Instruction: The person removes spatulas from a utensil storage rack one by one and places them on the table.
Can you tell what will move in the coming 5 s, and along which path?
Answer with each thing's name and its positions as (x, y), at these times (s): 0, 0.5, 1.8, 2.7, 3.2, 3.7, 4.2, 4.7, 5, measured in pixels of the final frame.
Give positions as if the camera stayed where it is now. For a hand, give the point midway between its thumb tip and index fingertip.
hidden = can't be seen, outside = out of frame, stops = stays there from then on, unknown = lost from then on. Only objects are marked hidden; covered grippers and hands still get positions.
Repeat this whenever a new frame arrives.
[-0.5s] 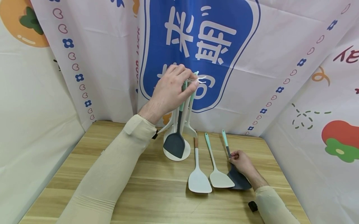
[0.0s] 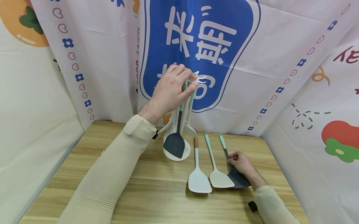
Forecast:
cream spatula with mint handle: (190, 111) (190, 111) (190, 111) (190, 111) (190, 111) (191, 111) (192, 110) (198, 106) (200, 107)
right hand: (224, 159) (222, 153) (206, 126) (192, 117) (185, 115) (183, 116) (185, 116) (191, 113) (192, 114)

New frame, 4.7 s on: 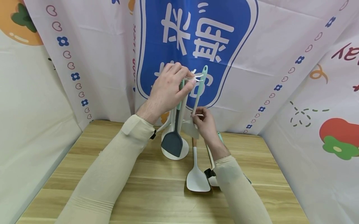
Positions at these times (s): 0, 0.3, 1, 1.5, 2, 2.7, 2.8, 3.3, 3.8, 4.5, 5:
cream spatula with mint handle: (196, 105) (197, 106) (203, 108) (214, 110) (225, 114) (234, 120) (235, 121) (240, 129) (244, 137) (247, 148) (245, 154)
right hand: (189, 112) (190, 112) (197, 114) (206, 117) (217, 121) (228, 125) (229, 126) (235, 133) (239, 139) (242, 149) (241, 155)

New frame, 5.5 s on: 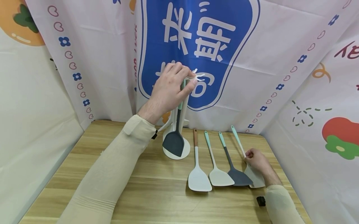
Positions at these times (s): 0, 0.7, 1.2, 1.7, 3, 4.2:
right hand: (241, 158) (240, 159) (240, 158) (235, 147) (207, 130) (174, 124)

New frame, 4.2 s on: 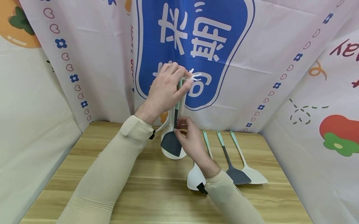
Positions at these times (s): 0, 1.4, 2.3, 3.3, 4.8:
dark gray spatula with mint handle: (176, 120) (178, 124) (181, 126) (206, 129) (259, 127)
right hand: (171, 124) (173, 130) (177, 134) (202, 135) (253, 132)

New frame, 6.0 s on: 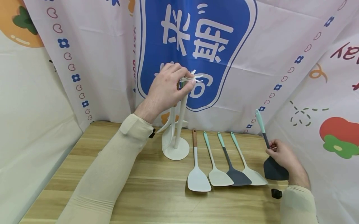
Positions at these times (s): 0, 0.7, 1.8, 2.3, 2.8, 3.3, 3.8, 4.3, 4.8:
dark gray spatula with mint handle: (268, 144) (264, 150) (262, 155) (260, 158) (260, 159) (260, 160) (262, 163) stops
right hand: (263, 147) (259, 153) (256, 157) (255, 158) (255, 159) (256, 162) (254, 156) (243, 139) (230, 127)

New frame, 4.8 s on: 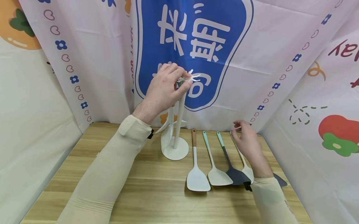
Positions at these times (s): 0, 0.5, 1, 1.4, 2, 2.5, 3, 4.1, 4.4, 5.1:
white spatula with wooden handle: (171, 116) (171, 116) (171, 116) (171, 116) (171, 116) (172, 113) (173, 113) (164, 115) (159, 117) (155, 132)
left hand: (185, 81) (184, 79) (174, 70) (161, 79) (159, 101) (164, 113) (167, 117) (159, 120) (155, 122) (150, 133)
right hand: (228, 126) (215, 121) (204, 115) (197, 110) (183, 104) (176, 105) stops

